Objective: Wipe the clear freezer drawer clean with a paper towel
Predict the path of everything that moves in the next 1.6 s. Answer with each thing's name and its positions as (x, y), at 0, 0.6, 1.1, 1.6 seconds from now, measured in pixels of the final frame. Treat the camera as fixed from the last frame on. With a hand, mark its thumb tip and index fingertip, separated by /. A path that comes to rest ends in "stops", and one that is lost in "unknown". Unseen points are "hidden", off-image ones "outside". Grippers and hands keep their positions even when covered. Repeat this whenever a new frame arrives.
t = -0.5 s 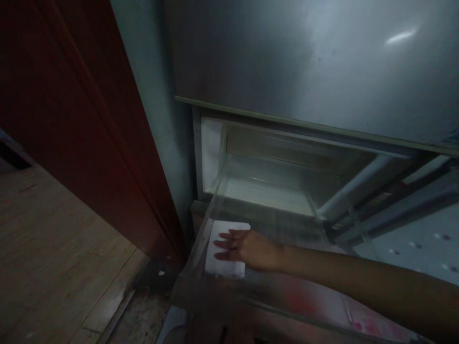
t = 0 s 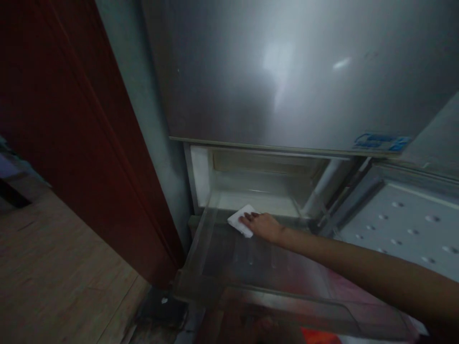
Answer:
clear plastic freezer drawer: hidden (266, 252) (286, 267) (281, 260)
right hand: (251, 224)/(241, 221) (338, 330)/(300, 291) outside/(302, 337) (328, 327)/(303, 322)

